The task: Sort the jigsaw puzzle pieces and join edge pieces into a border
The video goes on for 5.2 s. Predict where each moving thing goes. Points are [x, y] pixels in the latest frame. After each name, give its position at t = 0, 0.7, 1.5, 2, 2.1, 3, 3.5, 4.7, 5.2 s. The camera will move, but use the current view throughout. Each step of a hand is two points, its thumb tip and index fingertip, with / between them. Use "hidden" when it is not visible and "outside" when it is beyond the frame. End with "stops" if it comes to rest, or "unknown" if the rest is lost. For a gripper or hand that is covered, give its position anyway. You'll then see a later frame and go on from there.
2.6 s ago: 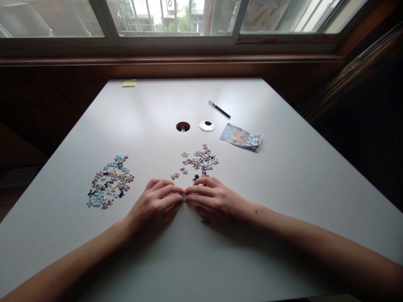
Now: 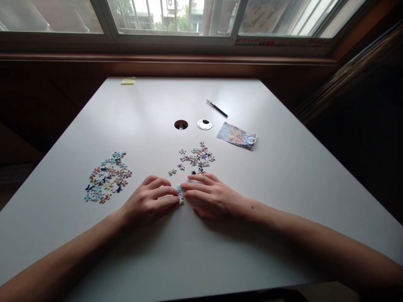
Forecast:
left hand: [175, 203]/[179, 201] [175, 202]/[182, 201] [175, 203]/[181, 202] [175, 202]/[182, 201] [175, 202]/[182, 201] [175, 202]/[182, 201] [175, 202]/[182, 200] [171, 195]/[178, 193] [168, 175]/[170, 173]
right hand: [197, 206]/[186, 197] [197, 206]/[185, 197] [197, 205]/[185, 197] [196, 205]/[185, 197] [196, 206]/[185, 196] [197, 206]/[185, 197] [197, 206]/[185, 197] [221, 155]/[220, 153] [217, 160]/[214, 158]

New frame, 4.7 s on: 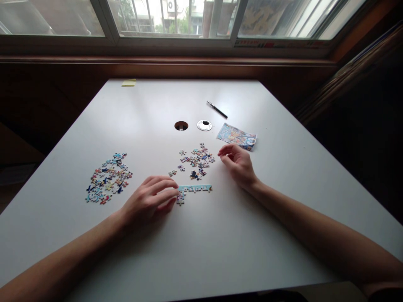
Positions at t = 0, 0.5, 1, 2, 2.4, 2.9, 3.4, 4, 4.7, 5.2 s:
left hand: [172, 196]/[178, 194] [168, 176]/[171, 174] [177, 175]/[179, 173] [195, 162]/[199, 161] [195, 165]/[200, 165] [194, 164]/[198, 165] [184, 151]/[191, 153] [173, 144]/[176, 143] [179, 151]/[184, 153] [194, 168]/[196, 169]
right hand: [221, 156]/[220, 154] [217, 161]/[214, 159] [206, 171]/[204, 168] [219, 155]/[213, 157] [218, 155]/[212, 156] [213, 161]/[208, 157] [215, 160]/[209, 157] [220, 154]/[219, 153] [213, 161]/[210, 162] [213, 161]/[210, 162]

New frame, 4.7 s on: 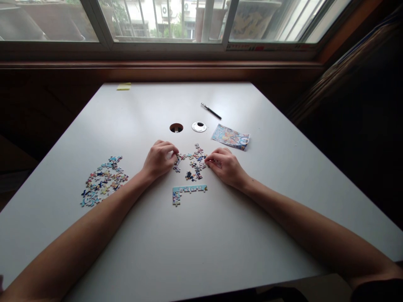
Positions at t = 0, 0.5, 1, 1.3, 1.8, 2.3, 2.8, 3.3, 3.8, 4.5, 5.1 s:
dark navy puzzle piece: [189, 175] [189, 175] [189, 172] [189, 169] [189, 165] [162, 165] [169, 170] hidden hidden [166, 168] [166, 168]
left hand: [174, 153]/[179, 155] [189, 169]/[191, 170] [190, 171]/[193, 175] [183, 171]/[186, 171] [191, 164]/[189, 161] [160, 163]/[162, 163] [171, 166]/[171, 168] [186, 161]/[191, 158] [192, 165]/[194, 164] [177, 204]/[180, 194] [177, 204]/[177, 198]
right hand: [207, 161]/[205, 163] [208, 161]/[205, 162] [210, 162]/[205, 163] [210, 163]/[205, 162] [210, 163]/[205, 163] [210, 163]/[205, 163] [210, 163]/[205, 163] [209, 163]/[203, 160] [219, 160]/[211, 154] [190, 198]/[188, 192] [188, 203]/[188, 200]

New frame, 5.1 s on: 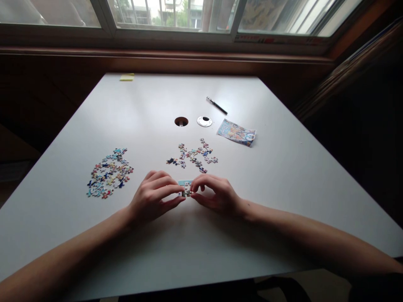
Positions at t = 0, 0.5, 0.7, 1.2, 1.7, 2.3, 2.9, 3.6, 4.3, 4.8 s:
light blue joined puzzle border section: [186, 184] [186, 184] [186, 184] [189, 184] [187, 183] [195, 179] stops
green and dark patterned puzzle edge piece: [187, 193] [182, 202] [182, 202] [182, 201] [185, 200] [189, 196] stops
left hand: [184, 196]/[184, 191] [175, 198]/[181, 196] [176, 201]/[181, 198] [179, 200]/[180, 200] [179, 200]/[179, 201] [186, 197]/[190, 183] [183, 193]/[186, 184] [162, 173]/[156, 174] [161, 170]/[160, 170] [179, 147]/[186, 141]
right hand: [195, 196]/[195, 193] [192, 203]/[188, 208] [191, 204]/[185, 207] [190, 202]/[184, 206] [197, 192]/[190, 195] [220, 158]/[215, 159] [227, 152]/[223, 151] [232, 150]/[230, 149] stops

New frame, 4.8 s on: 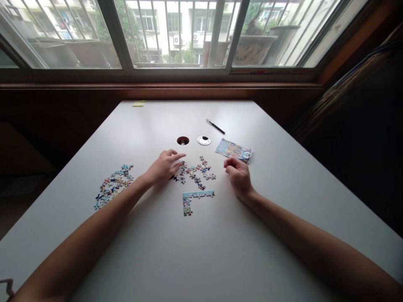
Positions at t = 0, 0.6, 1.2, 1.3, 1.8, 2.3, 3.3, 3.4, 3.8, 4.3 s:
left hand: [180, 164]/[186, 159] [175, 163]/[177, 164] [174, 165]/[176, 165] [173, 163]/[175, 163] [174, 163]/[175, 163] [173, 163]/[175, 163] [173, 163]/[175, 163] [173, 163]/[175, 163] [178, 167]/[181, 167] [193, 175]/[195, 177]

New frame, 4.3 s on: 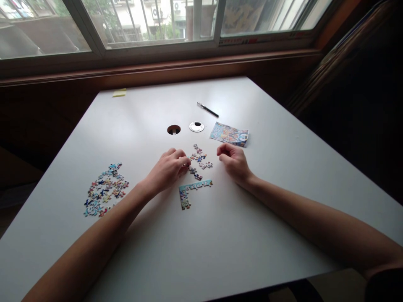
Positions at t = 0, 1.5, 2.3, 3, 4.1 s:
left hand: [188, 165]/[190, 167] [173, 200]/[179, 197] [183, 213]/[187, 208] stops
right hand: [221, 158]/[219, 156] [194, 209]/[192, 206] [192, 212]/[191, 207] [193, 210]/[195, 211] [193, 212]/[197, 214]

